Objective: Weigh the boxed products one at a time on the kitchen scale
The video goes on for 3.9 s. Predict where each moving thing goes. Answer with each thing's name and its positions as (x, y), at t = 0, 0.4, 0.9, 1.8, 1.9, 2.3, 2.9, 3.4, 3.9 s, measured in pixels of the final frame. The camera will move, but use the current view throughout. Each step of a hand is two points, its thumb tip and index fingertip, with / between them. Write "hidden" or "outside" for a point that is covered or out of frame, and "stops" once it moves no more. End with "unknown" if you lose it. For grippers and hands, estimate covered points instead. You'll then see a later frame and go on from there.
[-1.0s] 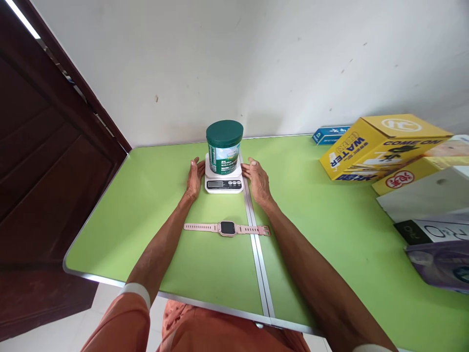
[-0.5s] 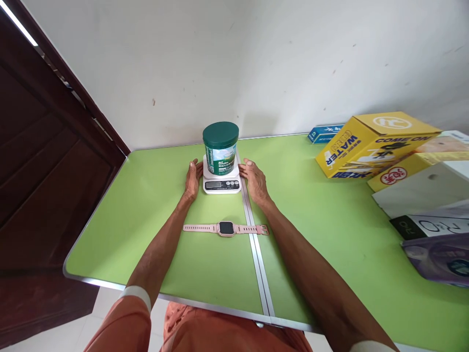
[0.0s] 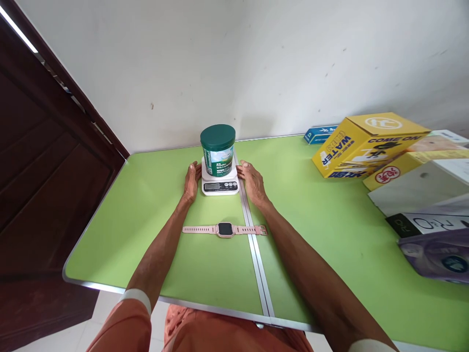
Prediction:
green lidded jar: (218, 151) (218, 151) (218, 151) (256, 136) (273, 135) (301, 136) (308, 124) stops
left hand: (189, 161)/(198, 160) (189, 161)/(199, 160) (201, 163)/(197, 156) (267, 158)/(246, 136) (284, 158)/(263, 135) (305, 156)/(290, 134) (309, 144)/(292, 129) (310, 149)/(290, 132) (365, 164)/(339, 132)
right hand: (245, 163)/(234, 164) (244, 163)/(234, 164) (242, 163)/(236, 158) (243, 160)/(261, 139) (257, 158)/(277, 139) (277, 152)/(303, 141) (288, 150)/(312, 139) (285, 162)/(302, 147) (328, 173)/(369, 164)

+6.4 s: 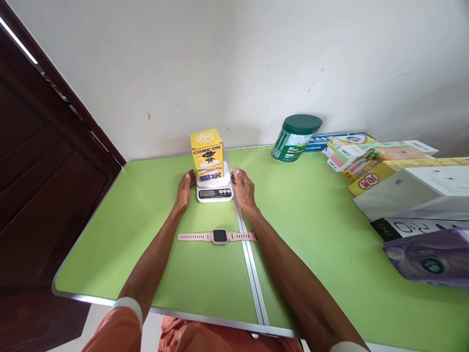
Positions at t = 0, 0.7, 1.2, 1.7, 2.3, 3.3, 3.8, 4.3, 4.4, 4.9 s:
yellow COME ON box: (208, 155) (208, 155) (208, 155) (208, 155) (210, 155) (137, 169) (135, 162) (133, 160) stops
left hand: (186, 172)/(194, 170) (187, 172)/(196, 173) (189, 173)/(196, 174) (195, 175)/(194, 170) (208, 172)/(198, 150) (141, 179)/(133, 169) (140, 174)/(137, 169) (143, 174)/(135, 174) (145, 177)/(138, 179) (242, 159)/(237, 158)
right hand: (238, 171)/(230, 170) (237, 170)/(228, 173) (237, 170)/(228, 173) (238, 170)/(230, 168) (220, 165)/(217, 160) (149, 171)/(149, 174) (145, 168)/(144, 169) (146, 180)/(143, 170) (148, 184)/(146, 174) (260, 165)/(258, 160)

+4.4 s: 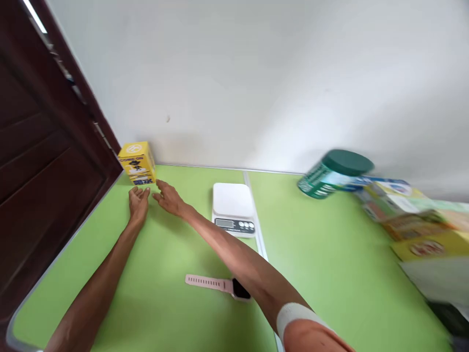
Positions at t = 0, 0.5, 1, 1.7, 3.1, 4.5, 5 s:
green lidded jar: (333, 174) (333, 174) (336, 167) (301, 166) (237, 177) stops
left hand: (149, 184)/(140, 185) (276, 191)/(267, 187) (356, 182)/(326, 154) (312, 189)/(288, 156) (204, 186)/(208, 184) (206, 189)/(209, 189) (208, 189)/(211, 191)
right hand: (152, 195)/(150, 182) (296, 203)/(292, 194) (309, 176)/(337, 172) (269, 186)/(297, 174) unknown

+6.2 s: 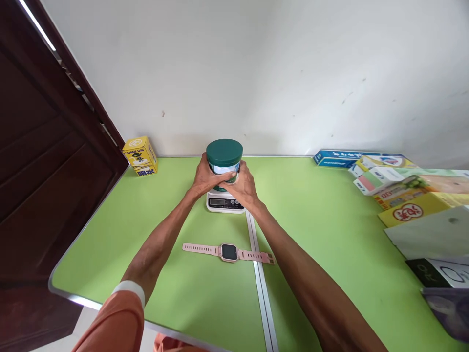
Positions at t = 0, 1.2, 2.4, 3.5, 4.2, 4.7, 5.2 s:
green lidded jar: (224, 162) (132, 173) (135, 168) stops
purple tissue pack: (450, 313) (450, 313) (450, 313) outside (223, 163) (226, 167) (225, 167)
left hand: (235, 174)/(217, 154) (145, 179)/(128, 168) (198, 197)/(191, 187) (413, 317)/(384, 264) (224, 171)/(212, 160) (221, 178)/(215, 165) (202, 176)/(205, 170)
right hand: (216, 179)/(229, 162) (132, 188)/(141, 171) (197, 204)/(192, 191) outside (235, 169)/(230, 160) (247, 177)/(240, 169) (257, 178)/(242, 174)

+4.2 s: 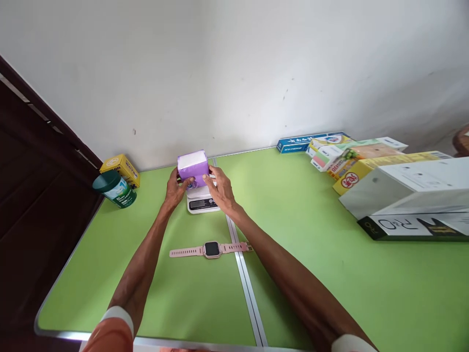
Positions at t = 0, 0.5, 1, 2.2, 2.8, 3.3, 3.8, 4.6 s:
purple tissue pack: (193, 169) (198, 172) (199, 172) (199, 172) (199, 172) (199, 172) (199, 172) (182, 173)
left hand: (196, 176)/(187, 167) (194, 183)/(191, 172) (179, 184)/(184, 178) (179, 185)/(185, 180) (178, 185)/(186, 181) (179, 185)/(187, 182) (183, 185)/(184, 179) (187, 183)/(173, 170)
right hand: (203, 173)/(201, 165) (216, 178)/(213, 171) (225, 177)/(217, 176) (226, 178)/(218, 185) (226, 178)/(220, 187) (225, 178)/(218, 186) (225, 178)/(217, 181) (191, 176)/(186, 175)

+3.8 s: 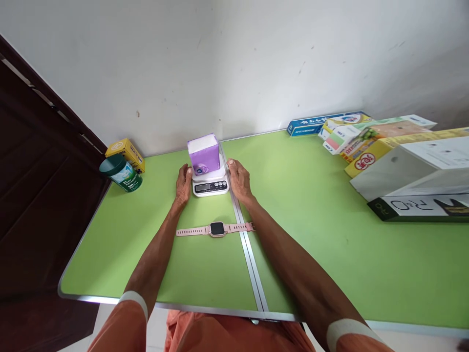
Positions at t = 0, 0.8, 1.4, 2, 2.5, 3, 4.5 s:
purple tissue pack: (204, 155) (188, 156) (117, 201) (116, 195) stops
flat black and white box: (421, 207) (421, 207) (421, 207) (421, 207) (421, 207) (421, 207) (222, 163)
left hand: (189, 168)/(189, 163) (193, 165)/(179, 154) (124, 204)/(113, 198) (123, 201)/(115, 198) (137, 207)/(132, 207) (305, 203)/(292, 190) (205, 175)/(203, 160)
right hand: (232, 159)/(223, 165) (198, 157)/(192, 157) (117, 200)/(124, 196) (117, 207)/(124, 199) (137, 204)/(141, 197) (350, 197)/(340, 188) (241, 163)/(241, 154)

